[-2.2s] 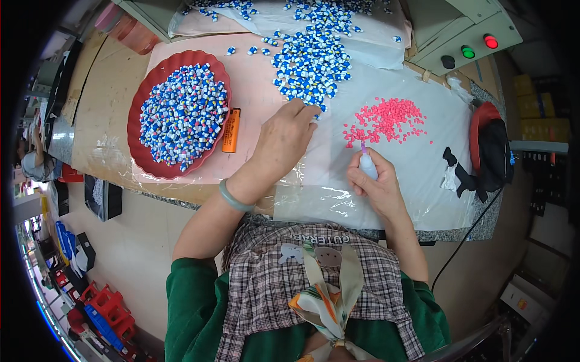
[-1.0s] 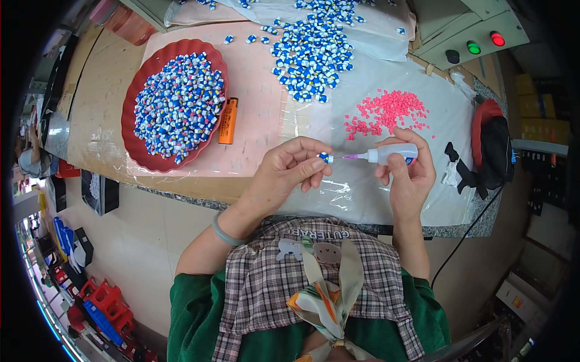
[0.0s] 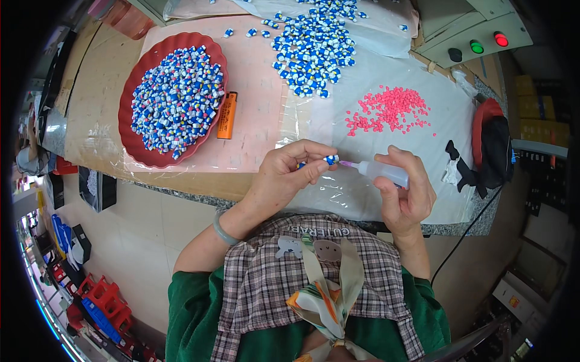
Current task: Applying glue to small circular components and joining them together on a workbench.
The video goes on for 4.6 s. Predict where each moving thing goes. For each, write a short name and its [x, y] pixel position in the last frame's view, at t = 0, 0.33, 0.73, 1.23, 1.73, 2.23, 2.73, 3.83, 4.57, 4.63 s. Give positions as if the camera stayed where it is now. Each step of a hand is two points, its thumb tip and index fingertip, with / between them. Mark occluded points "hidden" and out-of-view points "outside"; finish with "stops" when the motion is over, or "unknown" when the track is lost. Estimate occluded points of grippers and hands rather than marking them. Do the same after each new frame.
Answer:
small glue bottle with purple nozzle: [382, 172] [392, 165] [391, 149] [364, 141] [367, 150] [356, 154] [359, 156] [378, 155] [396, 150] [394, 152]
small blue and white component: [332, 159] [330, 156] [317, 154] [317, 156] [324, 156] [327, 160] [326, 159] hidden hidden hidden
small blue and white component: hidden hidden hidden hidden hidden hidden hidden [322, 121] [331, 156] [332, 158]
tiny pink disc: hidden hidden hidden hidden [344, 156] [333, 161] hidden hidden hidden hidden
left hand: [326, 165]/[332, 153] [325, 161]/[331, 149] [312, 158]/[318, 147] [313, 160]/[319, 149] [318, 162]/[325, 148] [322, 168]/[325, 152] [322, 167]/[325, 151] [319, 120]/[318, 112] [326, 157]/[337, 149] [327, 160]/[338, 151]
right hand: [374, 177]/[394, 146] [386, 168]/[399, 144] [374, 150]/[382, 134] [359, 140]/[362, 129] [346, 156]/[348, 154] [335, 160]/[335, 161] [331, 160]/[335, 158] [356, 155]/[360, 157] [398, 146]/[396, 130] [398, 148]/[397, 129]

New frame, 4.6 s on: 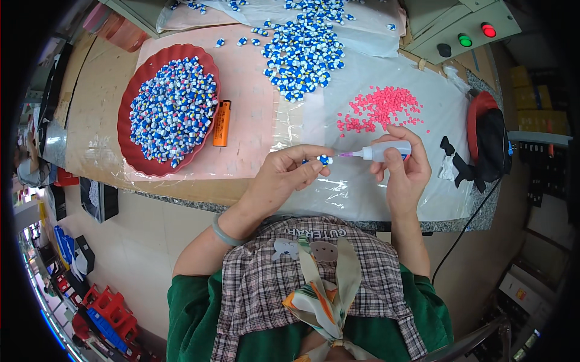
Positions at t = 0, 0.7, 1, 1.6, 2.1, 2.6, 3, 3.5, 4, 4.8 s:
small glue bottle with purple nozzle: [386, 151] [374, 168] [369, 171] [383, 145] [355, 142] [354, 141] [374, 134] [359, 135] [366, 136] [360, 142]
small blue and white component: [325, 160] [325, 161] [324, 162] [316, 159] [309, 162] [302, 158] stops
bunch of blue and white components: hidden [302, 168] [301, 168] [293, 166] [285, 169] [280, 166] stops
left hand: [320, 163]/[330, 153] [321, 170]/[327, 155] [321, 170]/[328, 156] [313, 167]/[319, 153] [306, 169]/[312, 155] [299, 166]/[305, 152] stops
right hand: [389, 147]/[388, 128] [364, 170]/[382, 143] [357, 176]/[376, 149] [370, 152]/[377, 134] [349, 141]/[350, 129] [351, 141]/[354, 131] [363, 134]/[366, 126] [356, 134]/[357, 125] [358, 139]/[357, 126] [353, 144]/[355, 135]

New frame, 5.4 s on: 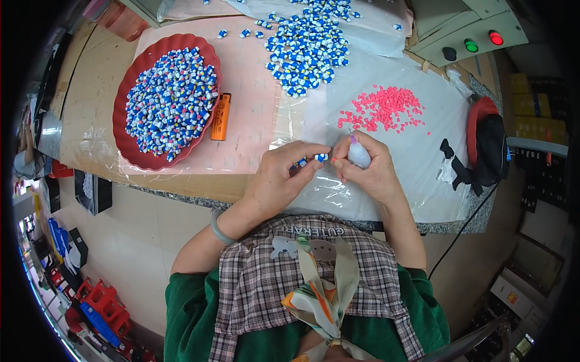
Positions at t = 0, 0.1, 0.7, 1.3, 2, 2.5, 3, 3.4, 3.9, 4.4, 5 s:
small glue bottle with purple nozzle: [359, 155] [354, 156] [353, 150] [365, 149] [387, 148] [385, 162] [379, 164] [372, 169] [401, 145] [369, 139] [364, 142]
small blue and white component: hidden hidden hidden hidden [320, 151] [323, 155] [324, 157] [324, 156] [314, 152] [314, 155] [296, 149]
bunch of blue and white components: [300, 163] [302, 164] hidden hidden [292, 153] [292, 162] [294, 162] [294, 162] [286, 159] [286, 161] [267, 158]
left hand: [317, 164]/[324, 150] [318, 165]/[326, 151] [319, 162]/[323, 149] [302, 100]/[300, 90] [314, 152]/[322, 140] [319, 163]/[322, 150] [321, 164]/[323, 151] [320, 164]/[324, 152] [313, 160]/[316, 148] [312, 163]/[314, 151] [294, 156]/[298, 143]
right hand: [335, 163]/[341, 156] [333, 164]/[339, 152] [331, 154]/[341, 137] [343, 155]/[347, 147] [380, 149]/[384, 130] [388, 162]/[396, 131] [377, 165]/[389, 136] [359, 174]/[380, 146] [395, 147]/[403, 128] [364, 136]/[369, 128] [361, 144]/[354, 130]

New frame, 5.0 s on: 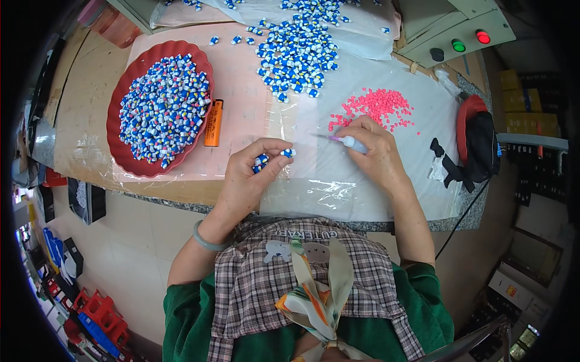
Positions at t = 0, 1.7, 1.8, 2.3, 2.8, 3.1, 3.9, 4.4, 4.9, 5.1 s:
small glue bottle with purple nozzle: [354, 144] [336, 164] [338, 158] [361, 155] [368, 156] [376, 151] [370, 165] [363, 168] [366, 166] [392, 148]
small blue and white component: [288, 153] [311, 167] [302, 163] hidden hidden hidden hidden hidden hidden hidden
small blue and white component: hidden hidden hidden hidden hidden [288, 130] [313, 161] [314, 164] [312, 160] [307, 159]
bunch of blue and white components: [260, 163] hidden [275, 170] hidden hidden hidden hidden hidden hidden hidden
left hand: [287, 160]/[289, 147] [308, 172]/[313, 160] [292, 162]/[296, 151] [215, 99]/[219, 82] [277, 119]/[284, 110] [289, 135]/[292, 126] [308, 166]/[315, 153] [310, 170]/[313, 156] [308, 166]/[312, 155] [304, 163]/[306, 154]
right hand: [352, 146]/[344, 133] [313, 168]/[321, 152] [315, 164]/[325, 149] [338, 157]/[346, 150] [348, 156]/[356, 146] [372, 152]/[375, 138] [372, 164]/[380, 134] [356, 169]/[369, 139] [359, 168]/[373, 144] [388, 151]/[395, 133]

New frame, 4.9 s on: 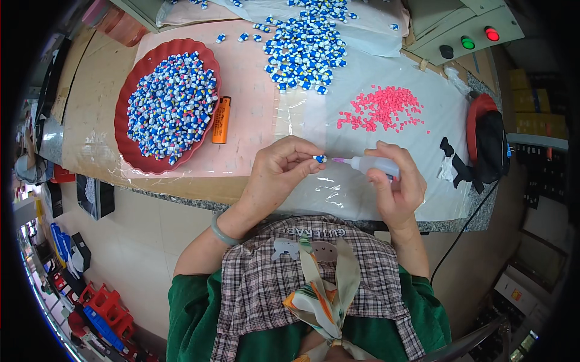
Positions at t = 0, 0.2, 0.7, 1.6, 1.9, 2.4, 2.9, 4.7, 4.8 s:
small glue bottle with purple nozzle: [374, 166] [401, 147] [387, 141] [355, 155] [352, 155] [360, 149] [357, 161] [372, 168] [383, 161]
small blue and white component: [320, 158] [314, 157] [316, 161] [323, 159] [323, 163] [317, 140] hidden [293, 167] [292, 167]
left hand: [316, 164]/[319, 153] [311, 161]/[313, 153] [312, 165]/[315, 156] [320, 166]/[322, 152] [319, 168]/[323, 156] [315, 146]/[322, 134] [318, 98]/[314, 94] [316, 167]/[322, 153] [314, 166]/[321, 153]
right hand: [367, 167]/[381, 143] [396, 150]/[404, 132] [376, 138]/[382, 127] [334, 160]/[334, 158] [331, 161]/[331, 160] [337, 149]/[339, 145] [337, 161]/[341, 154] [364, 171]/[382, 144] [380, 162]/[390, 140]

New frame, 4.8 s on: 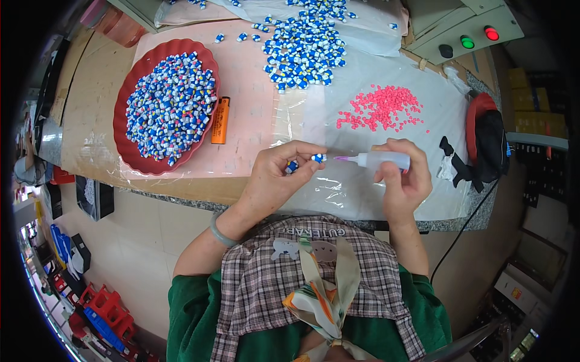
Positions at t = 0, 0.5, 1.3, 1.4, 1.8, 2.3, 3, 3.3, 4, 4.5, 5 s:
small glue bottle with purple nozzle: [383, 161] [392, 141] [365, 132] [370, 137] [363, 135] [359, 136] [372, 139] [371, 148] [355, 161] [353, 158] [354, 163]
small blue and white component: [318, 157] [309, 156] [312, 157] [312, 157] [312, 155] [312, 155] [312, 155] [312, 155] [321, 164] stops
right hand: [380, 161]/[390, 140] [373, 141]/[379, 131] [360, 135]/[361, 126] [358, 134]/[361, 127] [357, 133]/[359, 123] [358, 139]/[354, 125] [350, 143]/[353, 138] [349, 154]/[350, 151] [330, 167]/[338, 149] stops

